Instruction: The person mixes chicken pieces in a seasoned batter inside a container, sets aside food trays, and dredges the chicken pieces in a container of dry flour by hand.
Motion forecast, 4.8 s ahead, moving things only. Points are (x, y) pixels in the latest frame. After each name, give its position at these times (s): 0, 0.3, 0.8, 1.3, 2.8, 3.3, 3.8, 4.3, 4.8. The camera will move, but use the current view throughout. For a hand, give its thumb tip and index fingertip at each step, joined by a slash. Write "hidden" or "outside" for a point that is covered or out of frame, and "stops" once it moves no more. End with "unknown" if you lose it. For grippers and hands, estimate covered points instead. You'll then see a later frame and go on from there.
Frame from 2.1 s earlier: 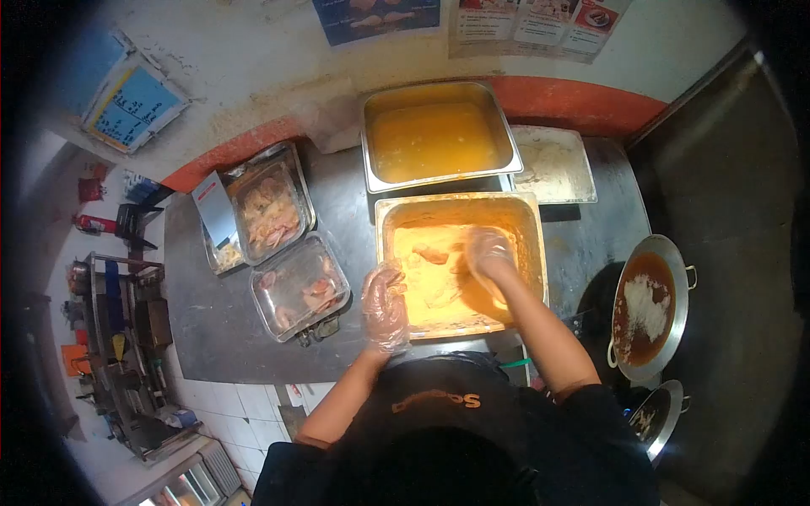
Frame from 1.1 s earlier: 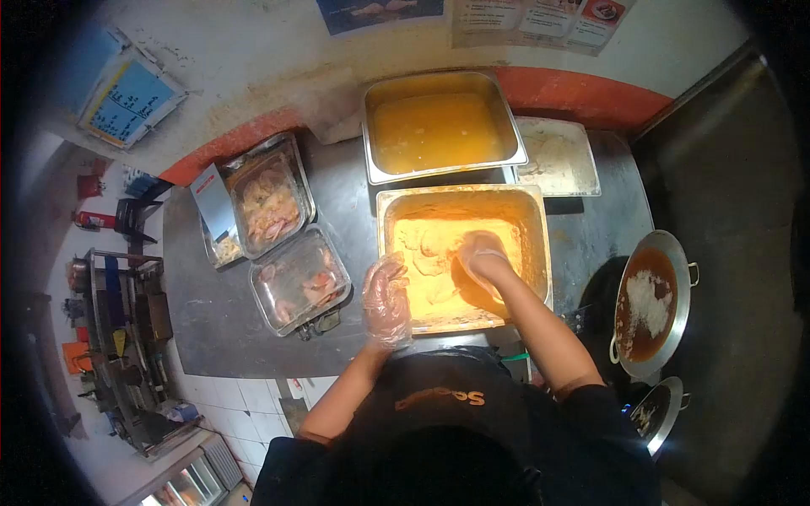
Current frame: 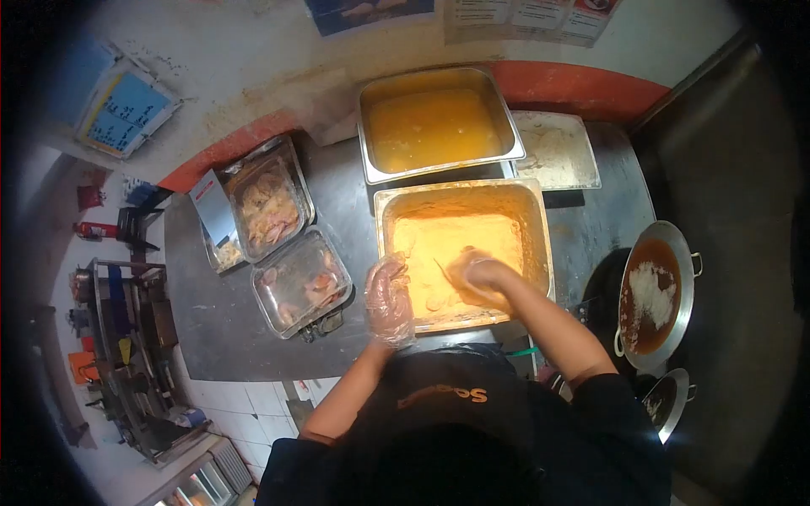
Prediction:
bunch of flour-coated chicken pieces: (440, 272) (430, 264) (439, 261) (450, 256) (462, 235) (467, 238) (460, 257) (465, 255) (460, 249)
left hand: (395, 289)/(396, 263) (393, 290)/(396, 264) (394, 290)/(393, 264) (395, 295)/(398, 266) (458, 239)/(458, 215) (456, 239)/(448, 233) (457, 255)/(451, 245) (457, 265)/(448, 250) (447, 258)/(443, 252)
right hand: (453, 278)/(458, 278) (444, 229)/(442, 246) (439, 261)/(436, 246) (448, 252)/(448, 246) (474, 228)/(485, 226) (480, 234)/(481, 232) (459, 284)/(453, 267) (473, 251)/(484, 236) (468, 238)/(473, 232)

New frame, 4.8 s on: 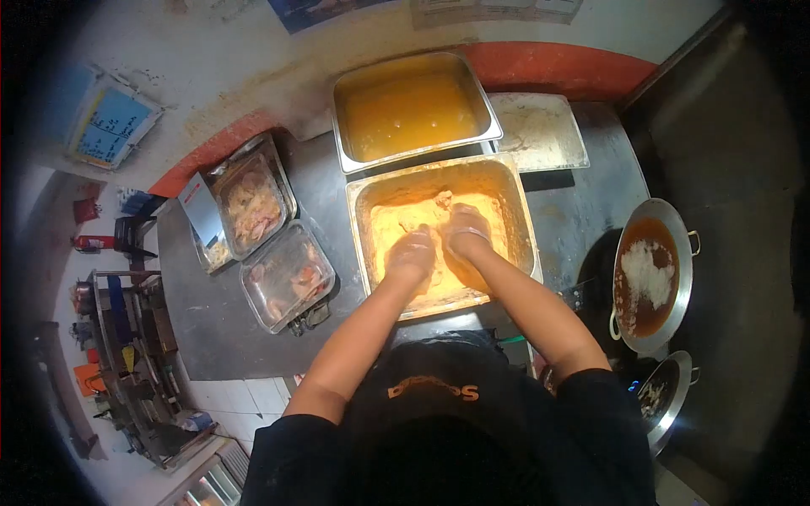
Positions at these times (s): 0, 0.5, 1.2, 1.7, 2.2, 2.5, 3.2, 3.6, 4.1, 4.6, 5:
bunch of flour-coated chicken pieces: (435, 233) (441, 237) (446, 229) (437, 233) (439, 223) (424, 224) (437, 218) (423, 219) (433, 210) stops
flour-coated chicken piece: (466, 213) (477, 200) (477, 200) (477, 200) (477, 200) (477, 200) (477, 200) (477, 200) hidden hidden hidden
left hand: (427, 244)/(424, 238) (416, 252)/(410, 235) (402, 274)/(399, 271) (406, 250)/(403, 245) (411, 227)/(413, 203) (404, 242)/(400, 233) (414, 278)/(409, 275) (409, 243)/(407, 234) (425, 225)/(421, 211) stops
right hand: (448, 223)/(454, 217) (477, 236)/(483, 230) (470, 234)/(480, 230) (435, 269)/(437, 270) (454, 240)/(456, 234) (405, 231)/(412, 227) (450, 231)/(454, 223) (439, 229)/(441, 223) (445, 212)/(448, 207) (448, 218)/(446, 196) (449, 204)/(447, 210)

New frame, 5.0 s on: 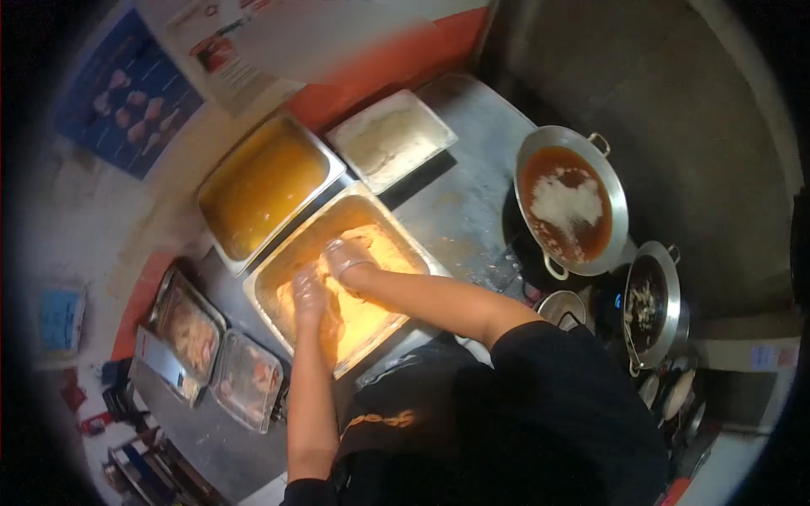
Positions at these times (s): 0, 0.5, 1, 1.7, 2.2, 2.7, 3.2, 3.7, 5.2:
left hand: (319, 281)/(315, 264) (317, 273)/(312, 264) (321, 272)/(319, 257) (316, 287)/(304, 266) (330, 295)/(319, 287) (319, 263)/(299, 256) (312, 279)/(296, 270) (312, 274)/(306, 265) (312, 271)/(298, 263)
right hand: (332, 253)/(336, 258) (350, 240)/(349, 237) (344, 256)/(340, 251) (349, 262)/(348, 246) (349, 272)/(355, 260) (327, 256)/(340, 236) (346, 253)/(341, 246) (326, 269)/(326, 253) (323, 267)/(331, 259)

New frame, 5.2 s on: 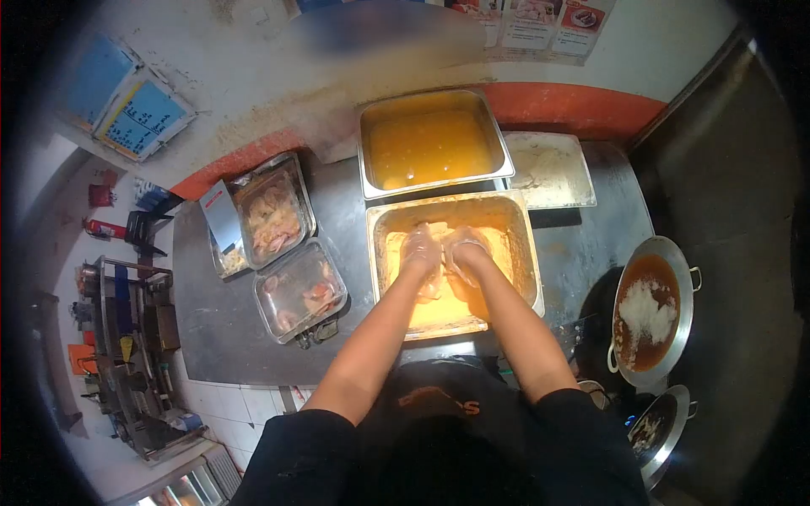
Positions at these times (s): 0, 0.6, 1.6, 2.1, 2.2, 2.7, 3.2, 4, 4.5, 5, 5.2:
bunch of flour-coated chicken pieces: (440, 240) (442, 245) (456, 251) (453, 270) (451, 267) (446, 257) (453, 249) (455, 253) (444, 253) (440, 248) (439, 260)
left hand: (433, 239)/(423, 224) (439, 246)/(420, 232) (449, 241)/(444, 232) (437, 266)/(426, 257) (448, 278)/(438, 271) (428, 245)/(427, 236) (446, 242)/(437, 231) (447, 251)/(447, 240) (432, 243)/(426, 237) (421, 233)/(424, 221) (435, 266)/(429, 240)
right hand: (445, 241)/(453, 239) (452, 253)/(456, 237) (462, 242)/(467, 231) (471, 259)/(481, 254) (460, 268)/(468, 266) (464, 252)/(471, 239) (471, 242)/(469, 239) (486, 241)/(480, 240) (477, 244)/(476, 244) (470, 249)/(467, 248) (462, 272)/(468, 272)

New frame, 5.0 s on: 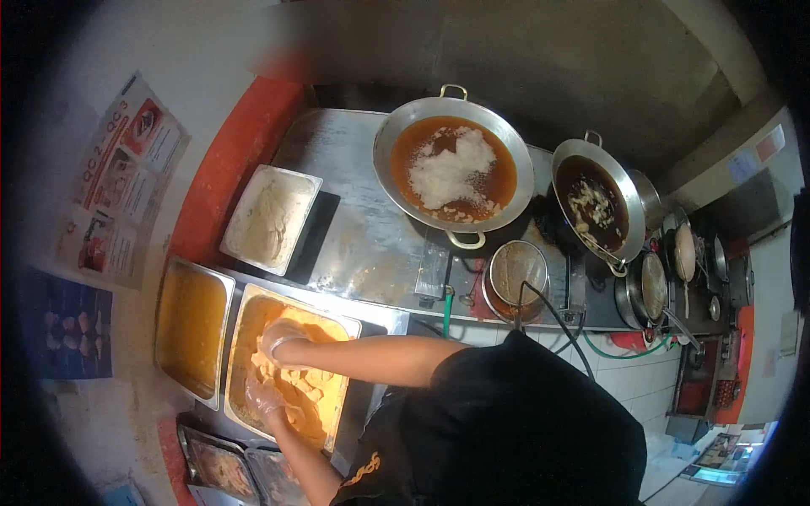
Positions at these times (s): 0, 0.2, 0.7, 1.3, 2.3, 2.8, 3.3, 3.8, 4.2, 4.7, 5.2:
bunch of flour-coated chicken pieces: (276, 372) (288, 375) (277, 366) (280, 362) (278, 371) (280, 374) (274, 368) (288, 360) (280, 360) (285, 367) (286, 366)
left hand: (261, 377)/(253, 369) (294, 379)/(273, 371) (270, 375)/(256, 361) (280, 364)/(266, 361) (274, 396)/(270, 388) (276, 392)/(269, 384) (271, 373)/(268, 365) (281, 380)/(263, 372) (276, 377)/(269, 366) (277, 378)/(278, 378) (271, 388)/(263, 383)
right hand: (280, 352)/(282, 352) (304, 363)/(307, 357) (293, 356)/(289, 353) (272, 355)/(276, 353) (281, 347)/(276, 340) (287, 378)/(289, 366) (281, 360)/(282, 361) (307, 349)/(309, 346) (287, 356)/(286, 347) (278, 351)/(283, 347) (271, 333)/(272, 330)

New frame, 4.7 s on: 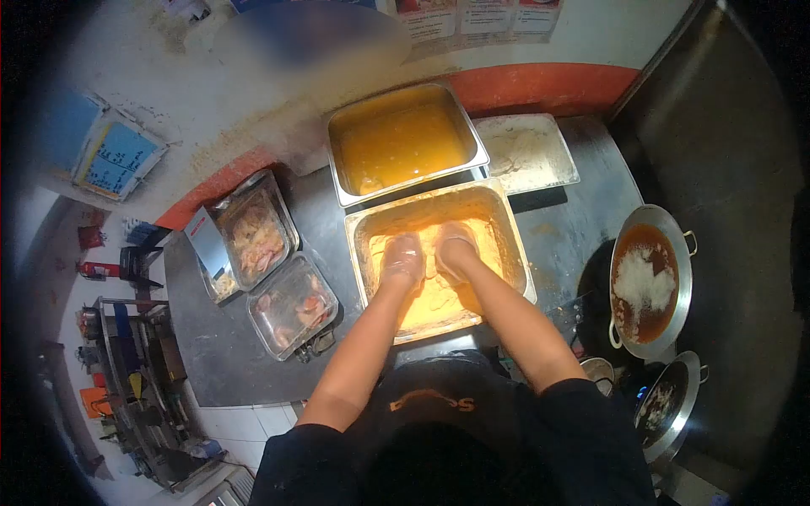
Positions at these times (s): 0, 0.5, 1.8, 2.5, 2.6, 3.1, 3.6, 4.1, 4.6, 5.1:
bunch of flour-coated chicken pieces: (429, 250) (440, 253) (426, 270) (430, 254) (428, 253) (430, 249) (423, 252) (438, 244) (435, 242) (439, 268)
left hand: (415, 249)/(412, 249) (410, 251)/(406, 239) (421, 271)/(415, 256) (420, 268)/(415, 263) (417, 266)/(410, 264) (423, 259)/(423, 248) (417, 252)/(420, 244) (414, 242)/(415, 225) (434, 250)/(434, 232) (413, 264)/(413, 251)
right hand: (441, 236)/(445, 237) (462, 222)/(461, 220) (433, 264)/(436, 263) (440, 237)/(448, 236) (443, 240)/(449, 236) (457, 232)/(453, 233) (425, 259)/(431, 249) (454, 238)/(454, 232) (437, 243)/(444, 230) (463, 257)/(466, 243)

